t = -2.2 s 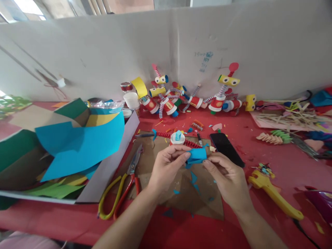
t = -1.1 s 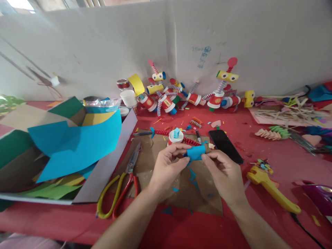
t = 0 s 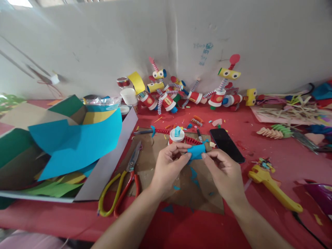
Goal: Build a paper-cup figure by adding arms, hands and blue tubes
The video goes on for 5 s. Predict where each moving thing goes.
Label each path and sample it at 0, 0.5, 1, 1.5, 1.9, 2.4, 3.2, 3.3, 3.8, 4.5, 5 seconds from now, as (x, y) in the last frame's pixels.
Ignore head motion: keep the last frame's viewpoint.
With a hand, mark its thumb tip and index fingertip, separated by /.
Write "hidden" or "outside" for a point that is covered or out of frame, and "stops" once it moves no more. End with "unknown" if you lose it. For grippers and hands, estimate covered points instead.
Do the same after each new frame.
blue paper tube: (196, 152) (195, 151) (198, 149) (196, 156) (190, 155) (185, 151) (189, 150) (189, 150) (190, 151) (194, 154) (196, 155)
small blue paper scrap: hidden hidden hidden hidden hidden (194, 173) (207, 162) (209, 159) (206, 153) (206, 155) (208, 155)
left hand: (193, 153)/(192, 148) (190, 153)/(191, 146) (191, 156)/(194, 144) (196, 166)/(202, 146) (187, 163)/(196, 148) (194, 157)/(190, 143) (198, 158)/(195, 142) (198, 159)/(195, 142) (198, 158)/(197, 141) (198, 157)/(199, 145) (201, 158)/(202, 147)
right hand: (203, 155)/(204, 162) (203, 155)/(203, 158) (204, 156)/(205, 157) (201, 163)/(203, 164) (202, 168)/(200, 157) (195, 178)/(193, 169) (203, 163)/(198, 165) (204, 159)/(197, 159) (208, 155)/(205, 153) (205, 159)/(201, 160) (203, 160)/(205, 165)

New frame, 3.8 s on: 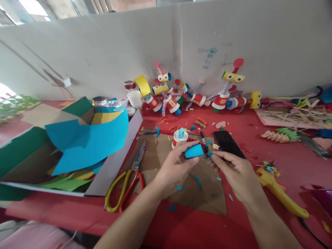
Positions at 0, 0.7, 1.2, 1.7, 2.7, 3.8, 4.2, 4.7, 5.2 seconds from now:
blue paper tube: (193, 151) (197, 154) (199, 155) (203, 156) (205, 156) (199, 151) (199, 152) (199, 154) (200, 155)
small blue paper scrap: (210, 154) (209, 156) (211, 156) (213, 155) (216, 155) (210, 152) hidden hidden hidden
left hand: (201, 158)/(201, 142) (202, 158)/(203, 146) (204, 158)/(205, 148) (200, 153)/(203, 146) (203, 158)/(202, 147) (196, 155)/(192, 156) stops
right hand: (211, 156)/(208, 154) (209, 160)/(205, 161) (206, 160)/(208, 165) (209, 158)/(212, 166) (208, 157)/(208, 162) (214, 155)/(211, 150) (214, 156)/(212, 153) (210, 157)/(209, 158) (210, 160)/(210, 164)

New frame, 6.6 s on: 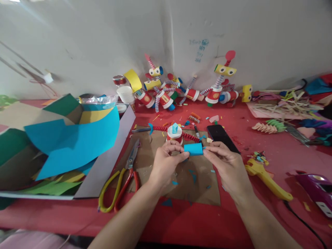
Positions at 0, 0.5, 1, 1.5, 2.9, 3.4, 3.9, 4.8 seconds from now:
blue paper tube: (193, 149) (194, 150) (192, 149) (193, 149) (200, 149) (196, 162) (190, 154) (192, 152)
left hand: (189, 153)/(185, 153) (190, 154)/(186, 154) (188, 152)/(185, 153) (189, 154)/(186, 155) (198, 159)/(187, 135) (194, 165)/(205, 152) (189, 158)/(198, 145) (200, 160)/(198, 144)
right hand: (204, 151)/(202, 151) (198, 155)/(199, 156) (198, 156)/(199, 148) (199, 154)/(198, 151) (204, 155)/(204, 153) (196, 162)/(196, 159) (197, 157)/(200, 159) (203, 155)/(200, 155)

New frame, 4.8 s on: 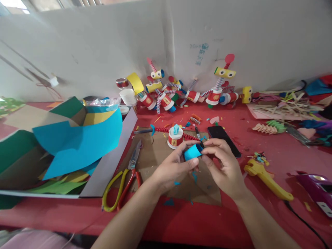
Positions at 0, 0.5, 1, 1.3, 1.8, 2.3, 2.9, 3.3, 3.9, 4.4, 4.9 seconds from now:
blue paper tube: (193, 152) (194, 150) (196, 150) (198, 147) (193, 147) (197, 148) (194, 153) (191, 153) (189, 155) (198, 148) (196, 153)
left hand: (201, 160)/(199, 144) (199, 152)/(197, 145) (199, 159)/(192, 143) (195, 151)/(193, 152) (192, 150)/(191, 154) (195, 153)/(194, 155) (189, 146)/(196, 137) (187, 145)/(193, 139) (186, 148)/(192, 139) (191, 147)/(190, 139) (199, 154)/(200, 146)
right hand: (204, 155)/(201, 155) (202, 153)/(202, 155) (204, 151)/(203, 155) (205, 149)/(203, 154) (202, 156)/(199, 153) (207, 157)/(203, 156) (202, 168)/(198, 165) (199, 164)/(205, 163) (198, 166)/(204, 171) (205, 155)/(206, 156) (203, 150)/(202, 154)

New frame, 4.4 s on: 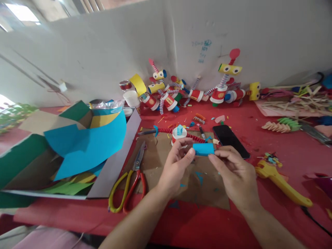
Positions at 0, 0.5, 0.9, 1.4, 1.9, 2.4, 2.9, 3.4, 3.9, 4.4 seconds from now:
blue paper tube: (203, 149) (201, 154) (202, 156) (205, 156) (204, 152) (201, 153) (203, 151) (199, 151) (194, 147) (202, 151)
left hand: (196, 148)/(195, 140) (204, 156)/(205, 147) (204, 157)/(207, 148) (204, 160)/(211, 153) (197, 149)/(199, 157) (199, 154)/(200, 159) (199, 154)/(201, 158) (196, 153)/(197, 156) (190, 148)/(186, 152) (199, 153)/(198, 155)
right hand: (211, 156)/(211, 158) (208, 151)/(207, 156) (207, 153)/(206, 160) (209, 151)/(211, 159) (213, 150)/(211, 160) (205, 154)/(205, 161) (204, 155)/(202, 155) (202, 157)/(201, 157) (222, 153)/(228, 171) (205, 155)/(204, 156)

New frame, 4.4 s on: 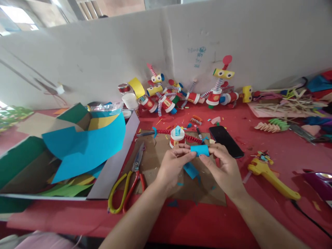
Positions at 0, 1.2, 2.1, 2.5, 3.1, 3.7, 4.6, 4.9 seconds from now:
blue paper tube: (199, 150) (199, 154) (195, 152) (195, 155) (196, 155) (193, 155) (196, 153) (197, 154)
left hand: (197, 152)/(195, 154) (199, 152)/(198, 154) (200, 157)/(199, 157) (204, 159)/(193, 151) (205, 160)/(193, 144) (199, 154)/(197, 145) (196, 153)/(197, 152) (197, 155)/(201, 155)
right hand: (202, 154)/(201, 154) (205, 149)/(201, 148) (203, 151)/(198, 150) (200, 154)/(196, 150) (201, 154)/(198, 151) (201, 154)/(198, 151) (201, 153)/(201, 159) (203, 153)/(202, 159)

